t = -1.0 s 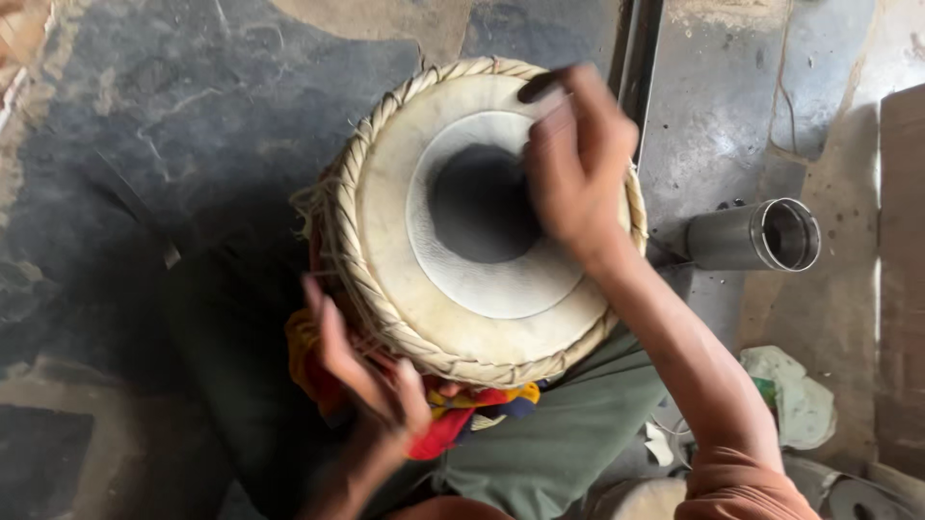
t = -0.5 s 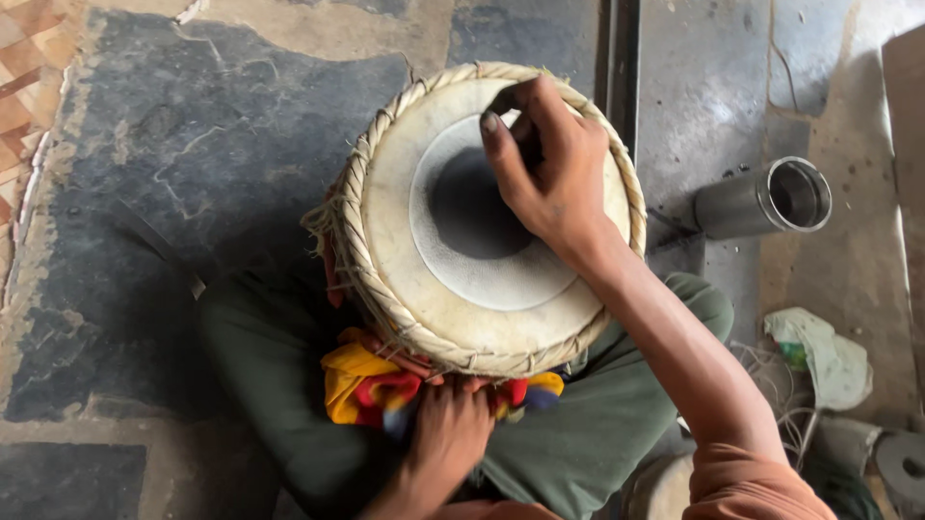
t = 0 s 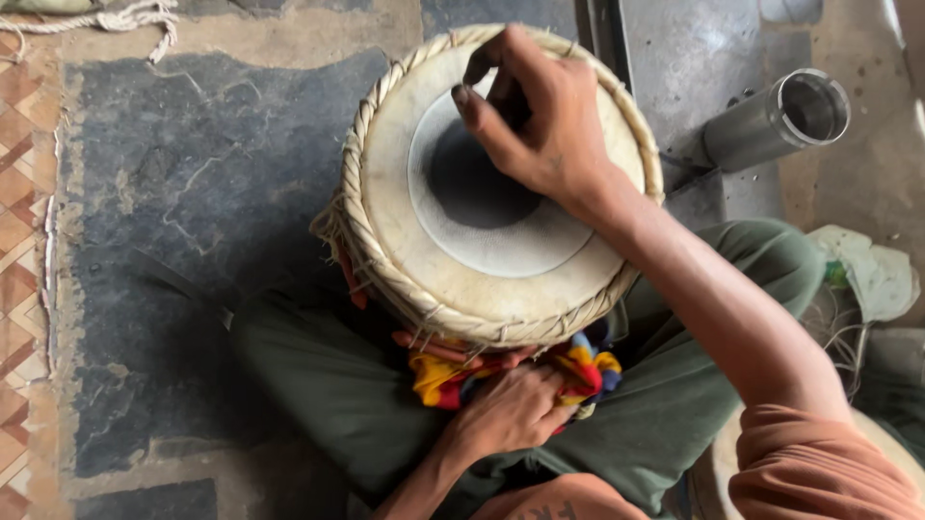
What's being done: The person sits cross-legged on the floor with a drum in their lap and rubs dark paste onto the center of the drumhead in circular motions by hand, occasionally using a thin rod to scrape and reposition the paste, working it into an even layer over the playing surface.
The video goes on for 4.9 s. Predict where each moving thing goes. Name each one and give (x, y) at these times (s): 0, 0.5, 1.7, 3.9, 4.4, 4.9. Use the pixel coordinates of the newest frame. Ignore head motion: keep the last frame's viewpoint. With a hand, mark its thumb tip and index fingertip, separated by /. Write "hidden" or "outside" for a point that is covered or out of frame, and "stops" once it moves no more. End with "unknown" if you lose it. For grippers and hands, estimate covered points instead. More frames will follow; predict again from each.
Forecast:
hand drum with braided rim: (497, 185) (513, 190) (536, 203) (578, 187) (589, 171) (583, 194)
dark polishing stone: (509, 104) (518, 129) (561, 189) hidden hidden hidden
red, yellow and navy cloth: (506, 376) (525, 383) (612, 397) stops
left hand: (564, 406)/(559, 393) (606, 383)/(573, 402) (496, 400)/(481, 375) (542, 302)/(448, 269) (543, 295)/(463, 262) (539, 305)/(447, 258)
right hand: (461, 97)/(489, 75) (481, 121)/(502, 96) (575, 100)/(549, 117) (538, 114)/(536, 116) (538, 145)/(532, 144) (576, 46)/(566, 58)

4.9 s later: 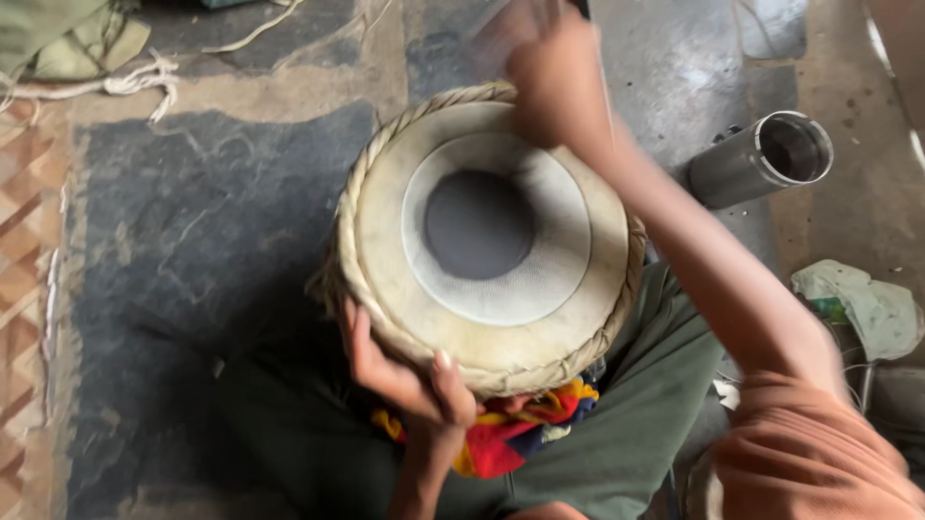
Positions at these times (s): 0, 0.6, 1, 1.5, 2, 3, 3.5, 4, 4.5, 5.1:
hand drum with braided rim: (488, 237) (494, 229) (488, 224) (489, 226) (482, 245) (487, 232) (487, 224) (465, 249) (464, 243) (471, 251)
dark polishing stone: hidden hidden hidden hidden hidden (508, 119) (481, 207) (455, 294) hidden hidden
left hand: (448, 342)/(361, 300) (441, 329)/(384, 278) (425, 344)/(377, 277) (423, 355)/(356, 301) (425, 340)/(364, 291) (436, 328)/(353, 287) (418, 352)/(339, 316) (482, 344)/(409, 302) (442, 275)/(422, 275) (447, 128)/(440, 114)
right hand: (467, 108)/(467, 115) (451, 152)/(450, 155) (418, 56)/(418, 67) (359, 257)/(357, 250) (423, 52)/(420, 63) (467, 65)/(458, 74) (429, 259)/(420, 253) (461, 207)/(446, 165) (569, 141)/(549, 100) (578, 156)/(560, 124)

